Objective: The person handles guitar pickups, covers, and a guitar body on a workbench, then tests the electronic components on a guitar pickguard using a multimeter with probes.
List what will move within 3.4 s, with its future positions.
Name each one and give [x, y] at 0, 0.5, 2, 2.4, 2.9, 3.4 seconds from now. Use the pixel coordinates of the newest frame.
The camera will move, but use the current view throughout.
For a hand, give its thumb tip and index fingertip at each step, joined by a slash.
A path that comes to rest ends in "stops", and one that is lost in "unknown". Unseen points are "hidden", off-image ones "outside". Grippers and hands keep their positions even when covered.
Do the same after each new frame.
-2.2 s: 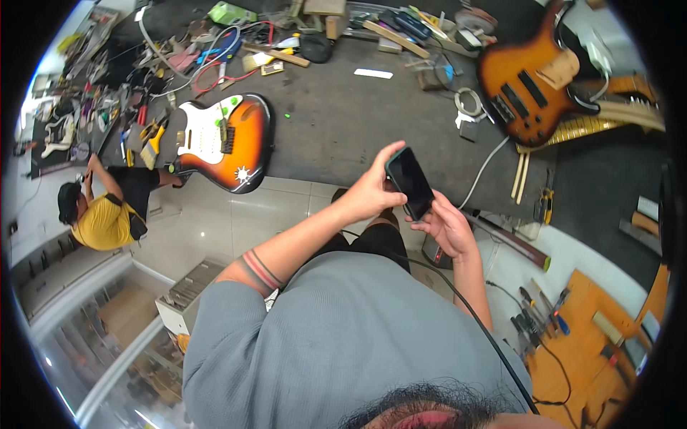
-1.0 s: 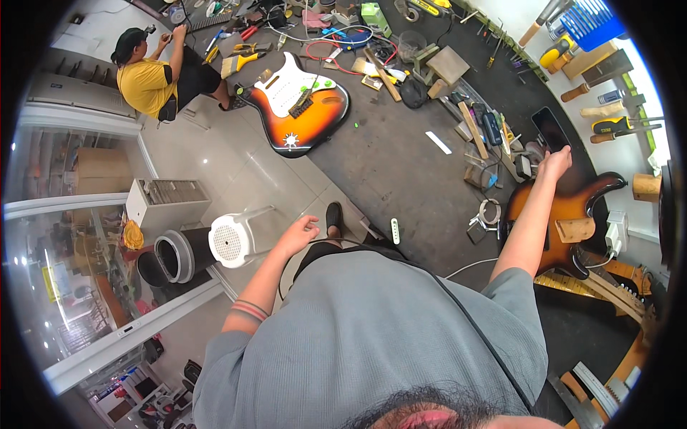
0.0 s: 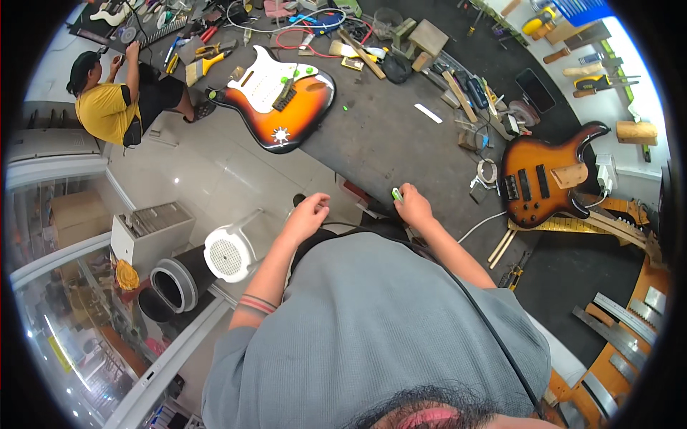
green pickup cover: [396, 194] [372, 162] [366, 88] stops
blue multimeter with test leads: [327, 21] [327, 21] [327, 21] [327, 21] [350, 22] [340, 12]
left hand: [327, 208]/[327, 198] [254, 208]/[254, 197] [236, 117]/[244, 94] [248, 124]/[255, 102] [245, 127]/[250, 103] [249, 134]/[251, 115]
right hand: [395, 202]/[403, 193] [377, 171]/[384, 163] [362, 147]/[357, 152] [383, 146]/[386, 147] [347, 28]/[373, 32] [364, 6]/[358, 15]

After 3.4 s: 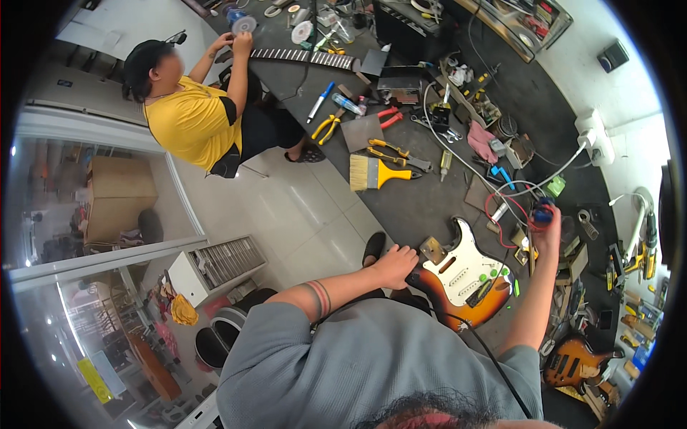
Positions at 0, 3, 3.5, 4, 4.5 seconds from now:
blue multimeter with test leads: [542, 213] hidden hidden hidden outside
left hand: [403, 282]/[411, 262] [536, 354]/[568, 325] [554, 336]/[555, 329] [538, 255]/[536, 249] [540, 205]/[537, 203]

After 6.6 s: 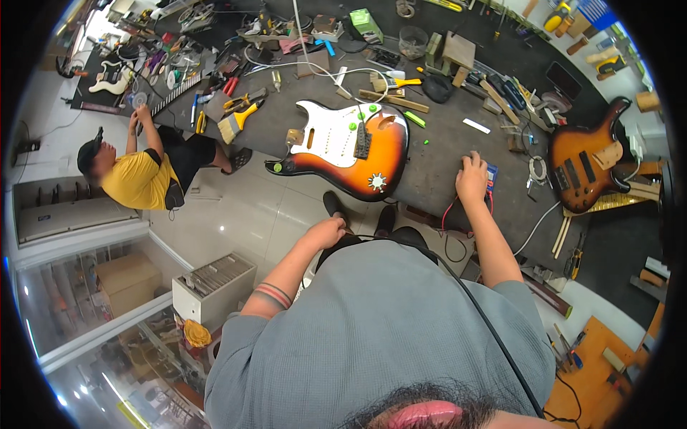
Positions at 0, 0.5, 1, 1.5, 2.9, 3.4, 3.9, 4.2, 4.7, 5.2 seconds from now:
green pickup cover: [414, 119] [414, 119] [414, 119] [414, 119] [414, 119] [414, 119] [423, 125] [427, 137] [394, 154] [363, 144]
green pickup cover: hidden hidden hidden [349, 120] [307, 148] [303, 155] [291, 153] [300, 159] [342, 149] [329, 159]
white pickguard with green knobs: [334, 133] [335, 133] [332, 135] [348, 127] [328, 133] [327, 135] [329, 128] stops
left hand: [344, 232]/[344, 226] [332, 214]/[333, 210] [320, 172]/[324, 163] [340, 175]/[348, 153] [307, 146]/[313, 146] [309, 154]/[305, 149] [302, 151]/[296, 149] [299, 145]/[306, 143] [347, 152]/[348, 145] [340, 161]/[333, 157]
right hand: [463, 173]/[464, 159] [344, 125]/[340, 116] [345, 108]/[353, 114] [381, 92]/[377, 114] [340, 104]/[355, 120] [359, 101]/[363, 102] [428, 131]/[431, 123] [426, 143]/[428, 138] [383, 159]/[385, 157] [359, 146]/[372, 141]

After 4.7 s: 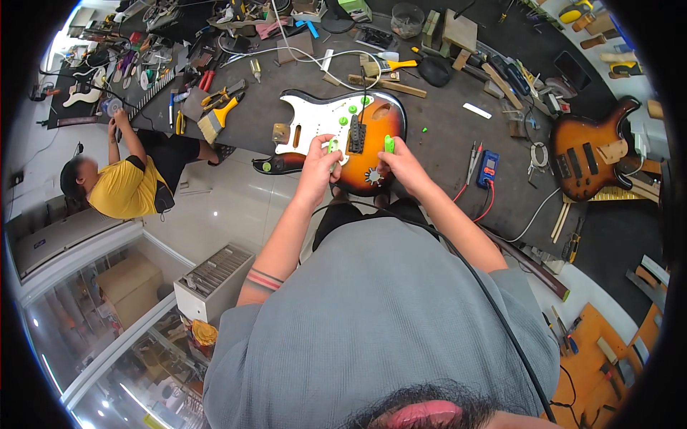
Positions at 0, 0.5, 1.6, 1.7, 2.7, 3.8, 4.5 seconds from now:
green pickup cover: [389, 144] [354, 133] [350, 122] [351, 122] [336, 122] [313, 148] [452, 145]
green pickup cover: [333, 146] [319, 154] [334, 122] [337, 122] [327, 131] [297, 145] [441, 139]
black hinged parts box: hidden hidden [200, 60] [200, 60] [200, 60] [196, 69] [397, 118]
left hand: [339, 150]/[339, 140] [332, 156]/[323, 152] [346, 130]/[338, 118] [347, 131]/[338, 118] [318, 145]/[308, 119] [205, 96]/[200, 86] [374, 145]/[383, 144]
right hand: [377, 151]/[379, 147] [350, 137]/[364, 130] [352, 122]/[345, 122] [352, 123]/[345, 121] [322, 127]/[318, 127] [286, 151]/[295, 148] [425, 131]/[438, 129]

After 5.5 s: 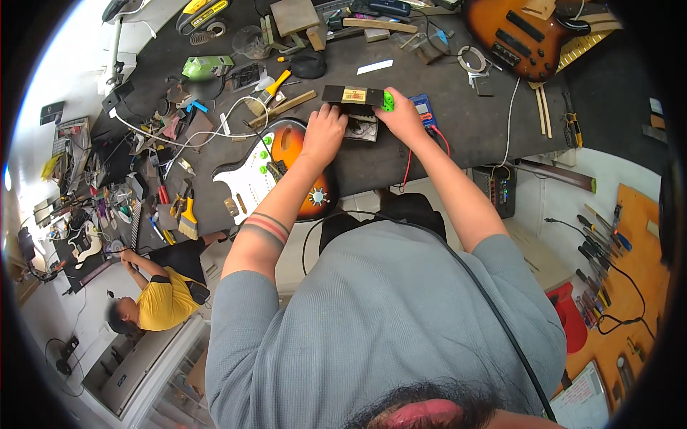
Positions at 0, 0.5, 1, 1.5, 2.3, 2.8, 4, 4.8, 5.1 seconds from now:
green pickup cover: [389, 102] [386, 101] [394, 99] [396, 125] [377, 136] [360, 149] [356, 166] [363, 169] [362, 168]
green pickup cover: [385, 104] [382, 104] [388, 102] [392, 135] [376, 160] [349, 169] [342, 183] stops
black guitar pickup with wires: hidden hidden [297, 117] [301, 152] [315, 160] [335, 170] [341, 186] stops
left hand: [342, 125]/[342, 120] [343, 116]/[334, 116] [300, 118]/[294, 119] [286, 137]/[296, 139] [323, 164]/[320, 152] [340, 177]/[332, 162] [341, 188]/[352, 168] [347, 192]/[358, 174] [339, 188]/[355, 173]
right hand: [375, 107]/[383, 97] [371, 105]/[383, 100] [376, 105]/[387, 100] [377, 133]/[386, 126] [365, 133]/[360, 147] [350, 163]/[342, 151] [360, 205]/[331, 162] [364, 212]/[337, 165] [361, 215]/[336, 162]

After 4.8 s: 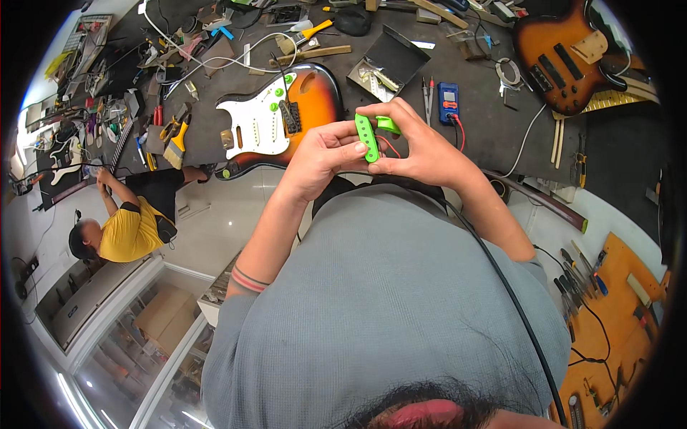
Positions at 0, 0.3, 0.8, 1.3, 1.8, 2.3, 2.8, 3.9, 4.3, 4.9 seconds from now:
green pickup cover: [388, 124] [388, 123] [392, 125] [392, 133] [433, 121] [486, 109] [483, 105] [462, 123] [464, 116] [455, 123]
green pickup cover: [367, 138] [365, 136] [369, 135] [371, 137] [414, 122] [479, 112] [476, 104] [447, 125] [452, 122] [445, 136]
black guitar pickup with wires: [365, 140] [362, 139] [363, 136] [366, 139] [410, 123] [478, 117] hidden [443, 127] [448, 123] [442, 139]
left hand: [366, 142]/[378, 131] [361, 134]/[377, 127] [361, 135]/[366, 128] [364, 136]/[367, 129] [410, 121]/[416, 106] [414, 140]/[418, 127] [345, 139]/[347, 133] [442, 130]/[442, 114] [448, 127]/[446, 116] [440, 139]/[439, 134]
right hand: [376, 169]/[362, 113] [373, 170]/[362, 110] [381, 165]/[368, 108] [382, 164]/[368, 110] [416, 122]/[421, 122] [476, 111]/[483, 112] [472, 109]/[484, 104] [445, 120]/[451, 123] [449, 114]/[459, 122] [442, 128]/[449, 126]

